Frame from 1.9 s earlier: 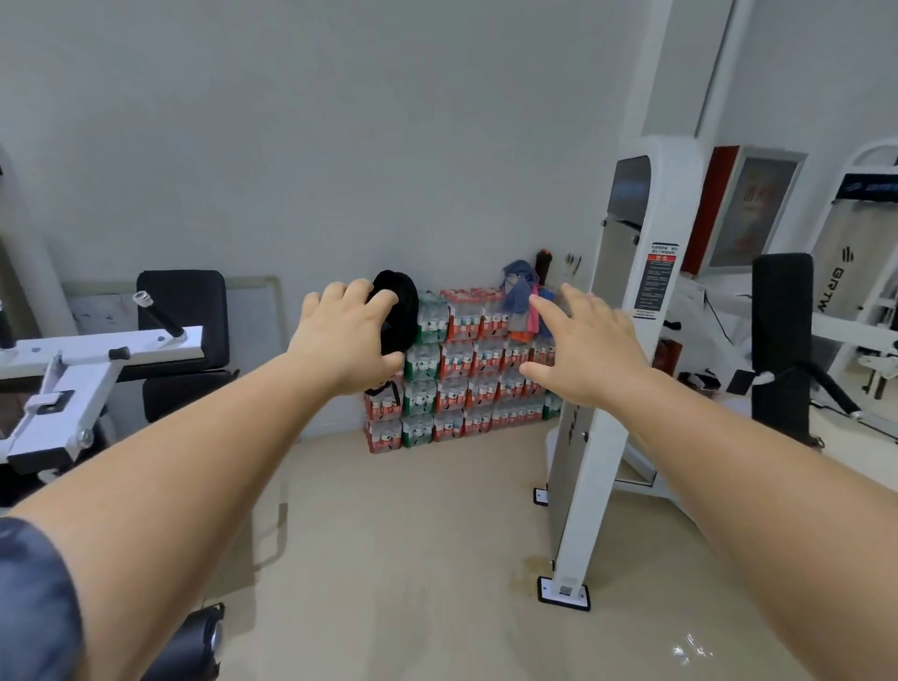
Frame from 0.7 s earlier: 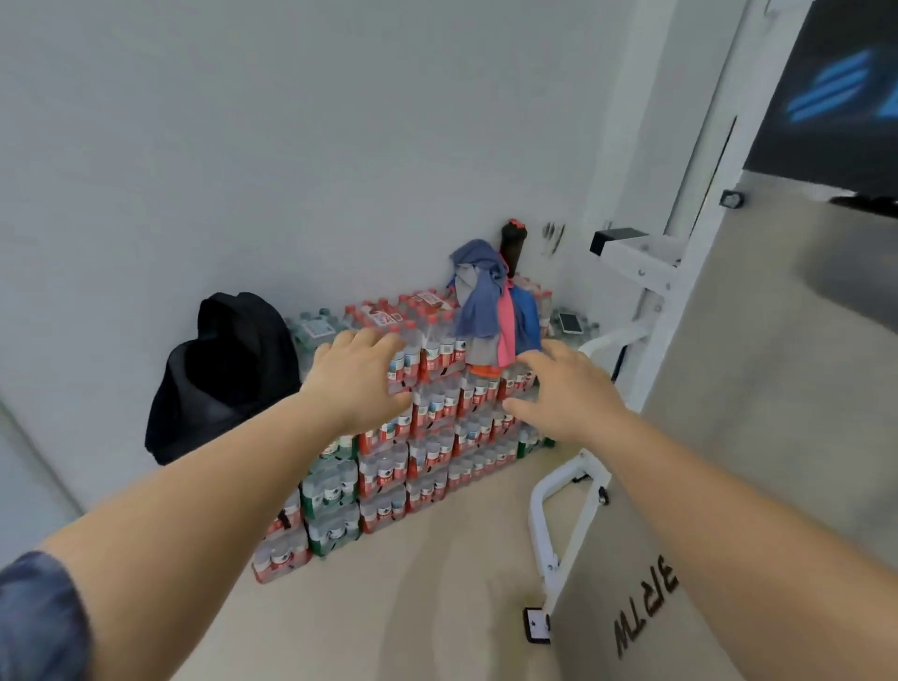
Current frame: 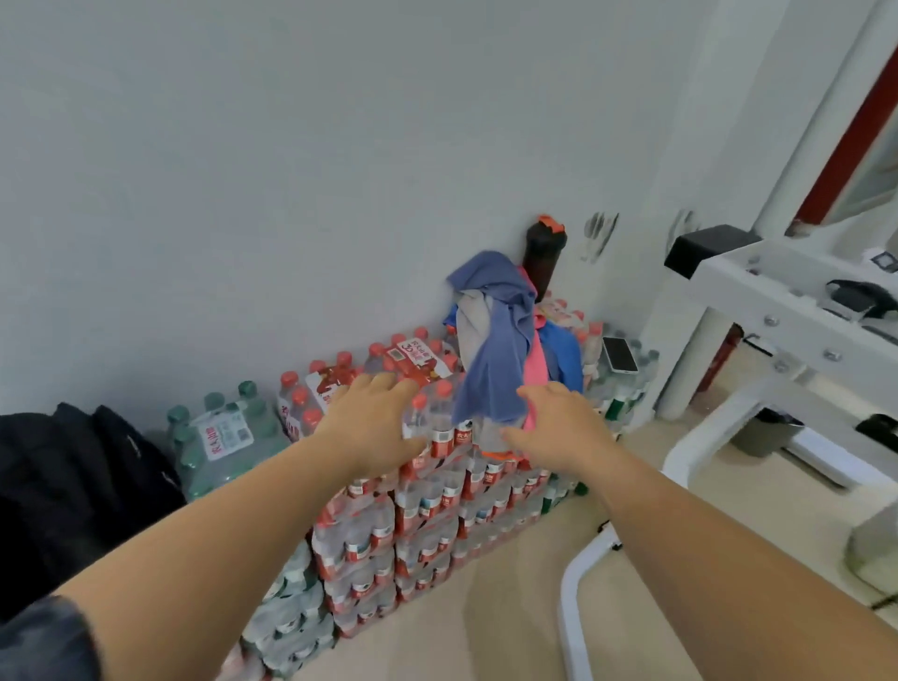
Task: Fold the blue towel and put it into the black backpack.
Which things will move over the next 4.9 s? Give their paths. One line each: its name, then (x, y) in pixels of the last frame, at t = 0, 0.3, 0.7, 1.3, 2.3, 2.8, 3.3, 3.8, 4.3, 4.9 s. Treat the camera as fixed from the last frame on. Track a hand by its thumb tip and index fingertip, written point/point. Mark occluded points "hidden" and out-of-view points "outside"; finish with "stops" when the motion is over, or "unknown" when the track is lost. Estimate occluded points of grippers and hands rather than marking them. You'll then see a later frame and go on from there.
blue towel: (498, 334) (498, 334) (498, 334) (505, 325) (385, 390) (342, 439) (366, 409) (368, 389) stops
left hand: (427, 436)/(416, 379) (451, 369)/(447, 339) (482, 346)/(491, 324) (494, 328)/(495, 326) (339, 370)/(302, 390) (271, 457)/(248, 446) (288, 392)/(278, 409) (293, 344)/(288, 352) (357, 384)/(325, 372) (316, 386)/(289, 382)
right hand: (501, 427)/(519, 386) (493, 365)/(507, 343) (502, 357)/(514, 346) (518, 344)/(522, 344) (410, 302)/(415, 302) (414, 375)/(415, 378) (432, 339)/(434, 331) (408, 309)/(411, 306) (390, 375)/(390, 345) (393, 367)/(393, 342)

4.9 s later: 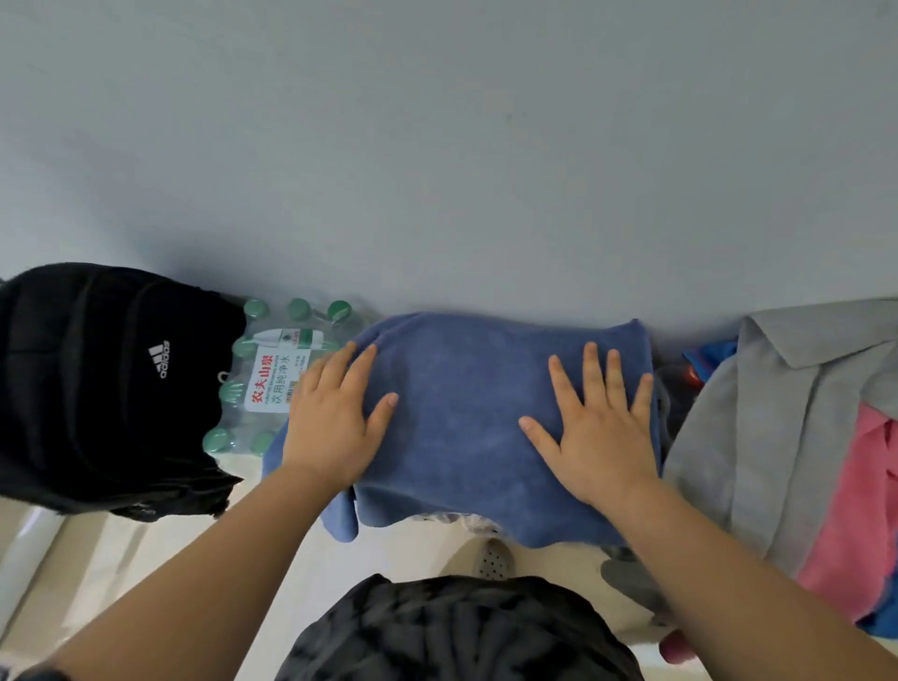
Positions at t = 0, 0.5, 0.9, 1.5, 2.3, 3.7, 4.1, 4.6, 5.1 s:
blue towel: (470, 421) (486, 411) (433, 406) (433, 409) (448, 392) (378, 441) (336, 428) (378, 433) (430, 426)
left hand: (391, 393)/(370, 352) (292, 436)/(279, 445) (243, 364)/(230, 349) (256, 445)/(245, 415) (265, 462)/(265, 444) (190, 439)/(186, 451) (173, 441)/(124, 465) (230, 453)/(211, 451) (369, 522)/(377, 482)
right hand: (528, 415)/(561, 356) (359, 433)/(367, 372) (360, 431)/(373, 371) (310, 396)/(316, 379) (266, 425)/(271, 425) (294, 310)/(293, 299) (239, 286)/(214, 258) (343, 294)/(347, 271) (442, 323)/(442, 296)

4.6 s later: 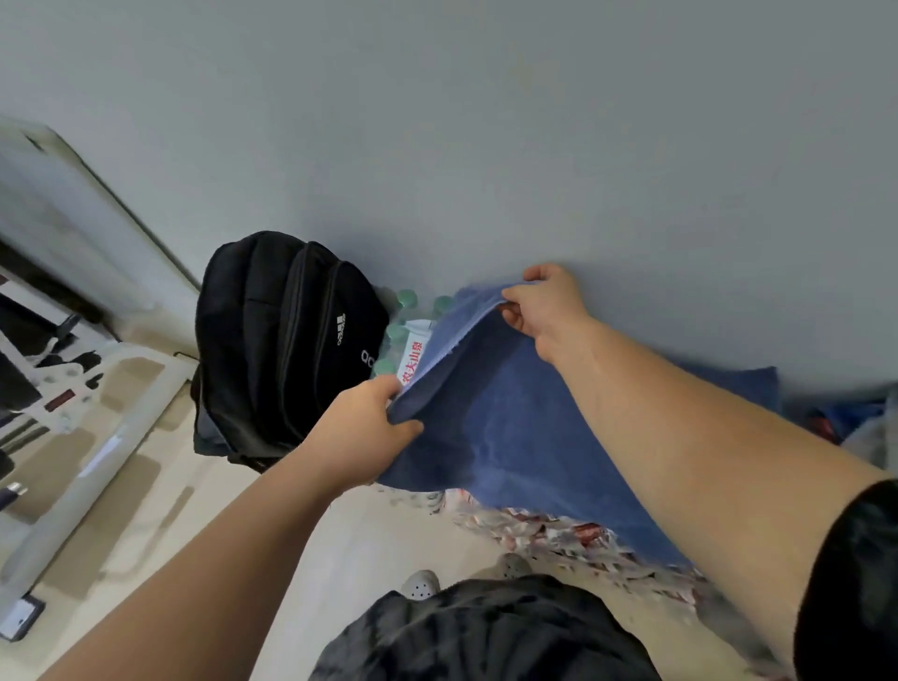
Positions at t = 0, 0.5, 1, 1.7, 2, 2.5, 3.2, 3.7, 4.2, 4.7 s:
blue towel: (540, 428) (595, 430) (654, 420) (650, 458) (637, 447) (632, 428) (490, 398) (470, 390) (489, 392) (496, 392)
left hand: (414, 421)/(399, 416) (551, 505)/(561, 470) (689, 516)/(701, 483) (547, 461)/(531, 459) (527, 480)/(508, 480) (495, 485)/(495, 479) (351, 436)/(376, 433) (437, 440)/(431, 431) (568, 465)/(542, 478) (547, 480)/(541, 487)
right hand: (508, 299)/(519, 279) (597, 340)/(601, 315) (679, 347)/(654, 307) (617, 403)/(610, 363) (532, 384)/(528, 346) (523, 372)/(529, 346) (380, 339)/(415, 301) (498, 359)/(506, 330) (576, 378)/(564, 350) (570, 392)/(558, 351)

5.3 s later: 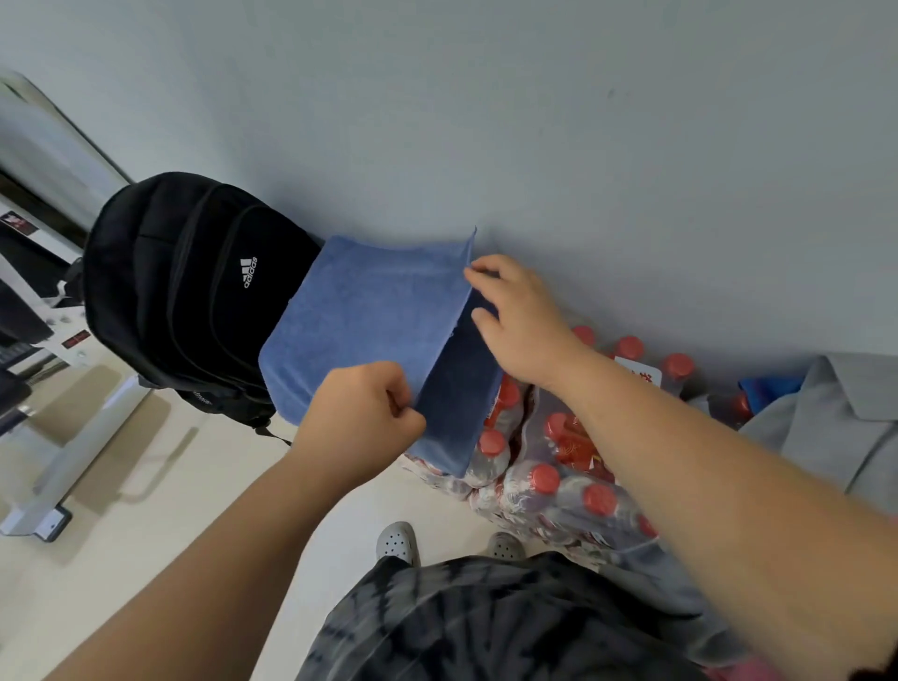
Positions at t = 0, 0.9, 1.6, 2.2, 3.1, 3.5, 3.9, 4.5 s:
blue towel: (386, 337) (404, 347) (389, 359) (394, 384) (384, 380) (361, 378) (340, 379) (391, 352)
left hand: (398, 414)/(400, 415) (421, 396)/(418, 397) (350, 393)/(350, 330) (342, 323)/(349, 291) (330, 290)/(324, 281) (298, 287)/(287, 263) (277, 274)/(271, 265) (332, 232)/(328, 232)
right hand: (480, 307)/(469, 269) (447, 370)/(459, 318) (400, 387)/(458, 335) (483, 372)/(506, 354) (506, 369)/(505, 368) (512, 381)/(508, 365) (491, 397)/(485, 396) (535, 305)/(531, 299)

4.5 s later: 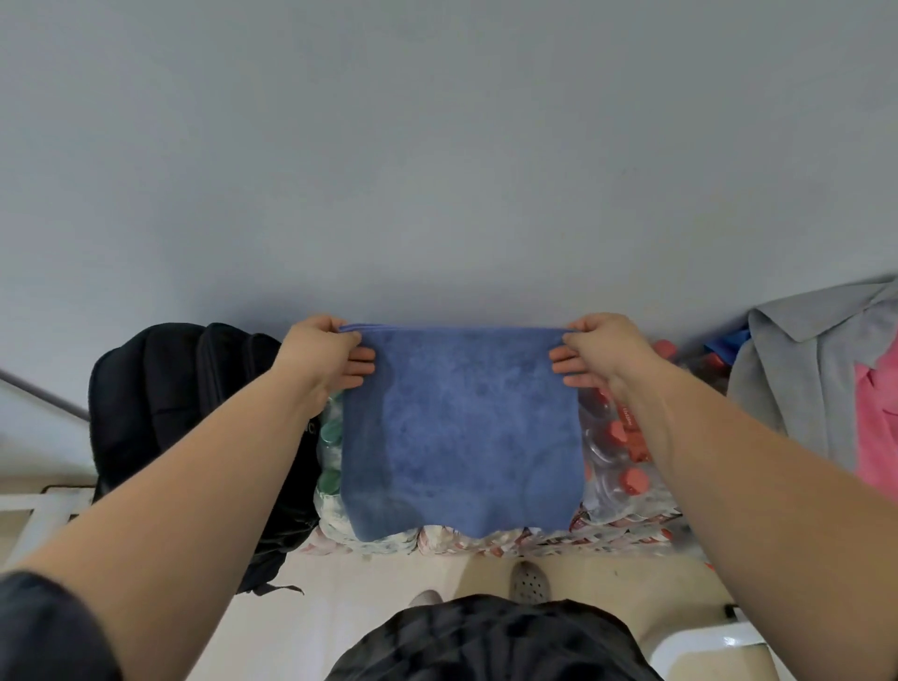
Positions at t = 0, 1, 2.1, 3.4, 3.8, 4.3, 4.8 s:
blue towel: (460, 428) (462, 424) (450, 429) (502, 422) (541, 420) stops
left hand: (354, 336)/(354, 337) (349, 453)/(363, 452) (384, 436)/(376, 386) (467, 398)/(470, 328) (580, 423)/(571, 370) (563, 423)/(537, 364) (577, 427)/(526, 365)
right hand: (568, 340)/(562, 336) (568, 433)/(564, 430) (477, 418)/(495, 369) (528, 414)/(529, 381) (580, 412)/(567, 383) (583, 413)/(566, 388) (571, 421)/(551, 382)

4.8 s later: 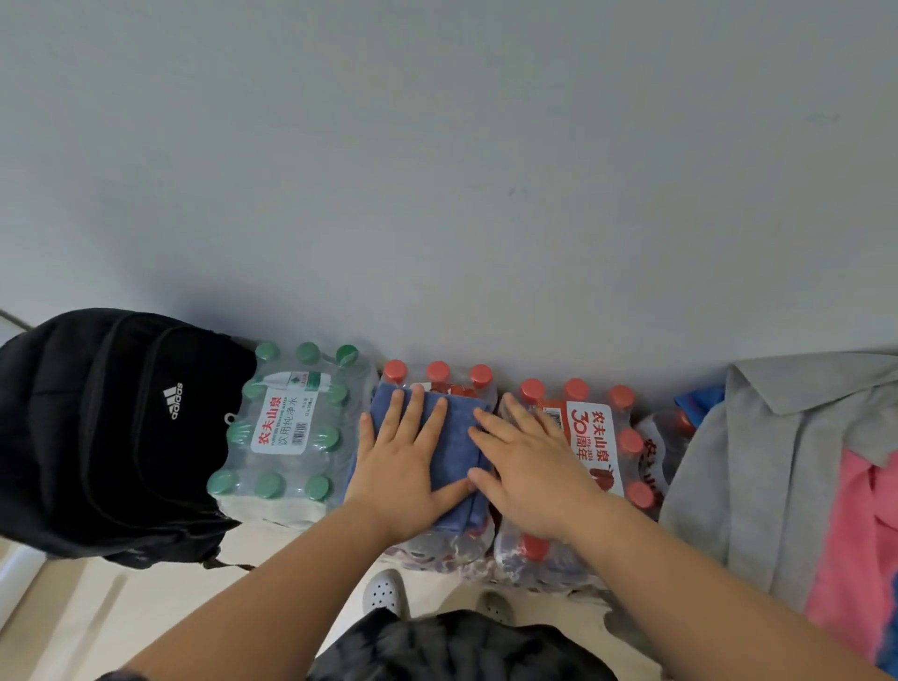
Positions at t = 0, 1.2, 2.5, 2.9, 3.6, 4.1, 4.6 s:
blue towel: (438, 456) (419, 467) (424, 435) (429, 431) (436, 452) (320, 472) outside
left hand: (473, 471)/(439, 393) (399, 464)/(397, 388) (400, 431)/(411, 404) (422, 415)/(428, 370) (415, 460)/(449, 411) (298, 473)/(325, 435) outside
right hand: (468, 463)/(466, 415) (434, 454)/(433, 364) (449, 486)/(445, 453) (432, 417)/(442, 368) (454, 449)/(443, 392) (343, 423)/(338, 367) outside

